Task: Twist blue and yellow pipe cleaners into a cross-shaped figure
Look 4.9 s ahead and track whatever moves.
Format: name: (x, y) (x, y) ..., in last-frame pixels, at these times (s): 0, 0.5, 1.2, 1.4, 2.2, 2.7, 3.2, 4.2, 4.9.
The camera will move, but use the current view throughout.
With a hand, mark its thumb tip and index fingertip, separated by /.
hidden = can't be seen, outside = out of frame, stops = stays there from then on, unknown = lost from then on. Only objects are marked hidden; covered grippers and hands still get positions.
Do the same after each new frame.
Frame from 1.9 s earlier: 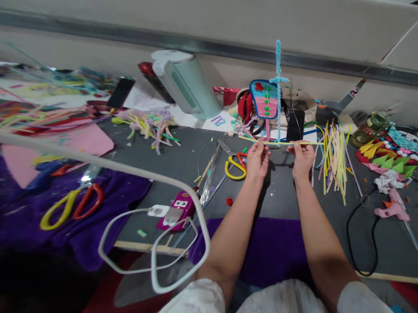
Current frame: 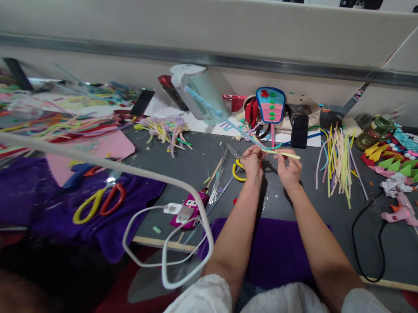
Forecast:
blue and yellow pipe cleaner cross figure: (256, 143) (251, 146) (259, 145) (271, 144) (283, 144) (285, 144) (289, 145) (291, 144) (292, 142)
left hand: (261, 145)/(259, 147) (263, 146)/(261, 148) (260, 147)/(257, 145) (264, 146)/(260, 145) (270, 147)/(263, 142) (271, 147)/(267, 142) (277, 150)/(274, 145) (282, 151)/(277, 150) (275, 149)/(272, 145)
right hand: (280, 156)/(275, 154) (278, 157)/(272, 155) (285, 152)/(281, 153) (292, 148)/(292, 150) (298, 148)/(301, 151) (300, 147)/(303, 150) (305, 147)/(307, 150) (289, 149)/(290, 150) (290, 148)/(290, 150)

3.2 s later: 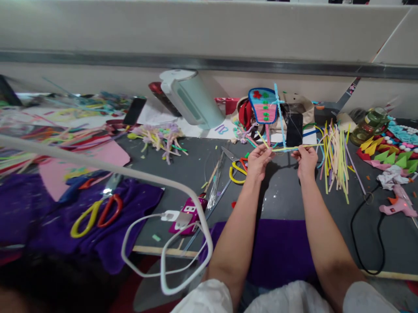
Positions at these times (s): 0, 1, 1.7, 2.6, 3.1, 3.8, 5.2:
blue and yellow pipe cleaner cross figure: (284, 144) (286, 143) (286, 141) (279, 146) (273, 148) (287, 141) (285, 141)
left hand: (272, 150)/(269, 146) (277, 151)/(272, 150) (269, 149)/(267, 145) (266, 152)/(266, 148) (262, 158)/(261, 158) (269, 148)/(267, 149) (276, 150)/(273, 149)
right hand: (300, 145)/(303, 148) (284, 148)/(285, 150) (285, 147)/(285, 149) (280, 153)/(280, 154) (277, 155)/(276, 159) (286, 147)/(287, 148) (286, 146)/(285, 148)

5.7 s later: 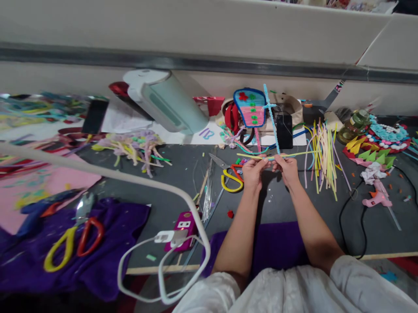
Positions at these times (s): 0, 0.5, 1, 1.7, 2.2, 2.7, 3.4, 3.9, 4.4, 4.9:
right hand: (276, 156)/(275, 159) (282, 154)/(283, 156) (276, 156)/(277, 158) (276, 157)/(276, 158) (274, 158)/(272, 159) (275, 158)/(275, 160) (273, 158)/(272, 163) (272, 158)/(272, 162) (274, 158)/(274, 162) (275, 157)/(275, 160)

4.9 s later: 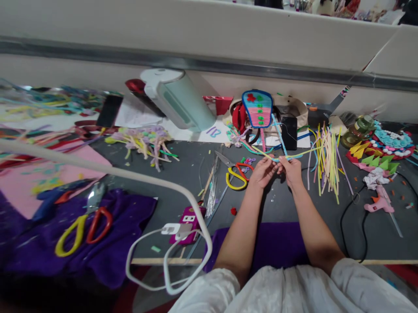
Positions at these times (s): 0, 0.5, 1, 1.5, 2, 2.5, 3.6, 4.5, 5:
blue and yellow pipe cleaner cross figure: (285, 151) (284, 153) (284, 153) (280, 155) (275, 155) (273, 156) (284, 152) (282, 152) (280, 153)
left hand: (273, 159)/(272, 157) (271, 157)/(270, 156) (270, 157)/(269, 156) (269, 158)/(267, 158) (267, 161)/(266, 157) (268, 161)/(267, 159) (270, 158)/(265, 155) (264, 157)/(264, 155) (266, 163)/(265, 161)
right hand: (280, 157)/(279, 160) (278, 159)/(277, 161) (278, 159)/(277, 161) (275, 162)/(272, 165) (271, 165)/(269, 168) (271, 165)/(269, 168) (279, 158)/(277, 161) (277, 159)/(276, 161) (275, 161)/(274, 163)

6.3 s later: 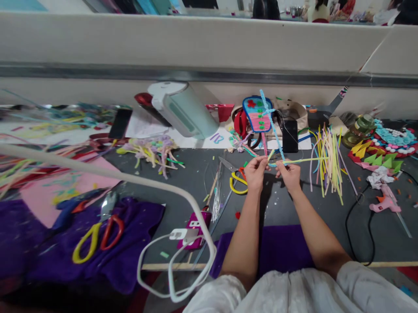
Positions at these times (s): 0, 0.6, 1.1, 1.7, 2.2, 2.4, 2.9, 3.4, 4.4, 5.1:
blue and yellow pipe cleaner cross figure: (282, 156) (279, 154) (277, 156) (275, 157) (272, 159) (272, 159) (280, 157) (282, 155) (284, 155) (280, 155)
right hand: (278, 162)/(277, 166) (276, 164)/(275, 167) (274, 166)/(272, 168) (273, 167)/(270, 169) (271, 168)/(269, 174) (271, 168)/(269, 173) (277, 164)/(275, 168) (278, 162)/(277, 165) (280, 161)/(278, 165) (276, 163)/(275, 166)

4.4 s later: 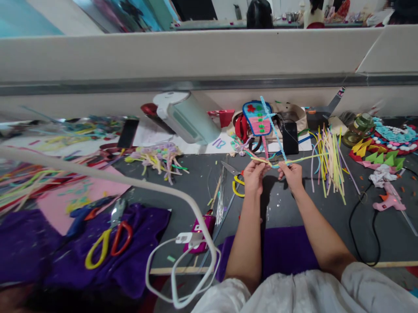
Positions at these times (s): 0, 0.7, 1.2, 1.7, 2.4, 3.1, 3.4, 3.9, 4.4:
blue and yellow pipe cleaner cross figure: (284, 156) (280, 157) (280, 157) (279, 158) (277, 160) (275, 161) (277, 160) stops
right hand: (280, 162)/(279, 167) (277, 164)/(276, 167) (276, 164)/(276, 168) (275, 166)/(274, 170) (274, 168)/(273, 173) (272, 171)/(272, 174) (274, 169)/(273, 174) (278, 165)/(277, 169) (276, 166)/(275, 170)

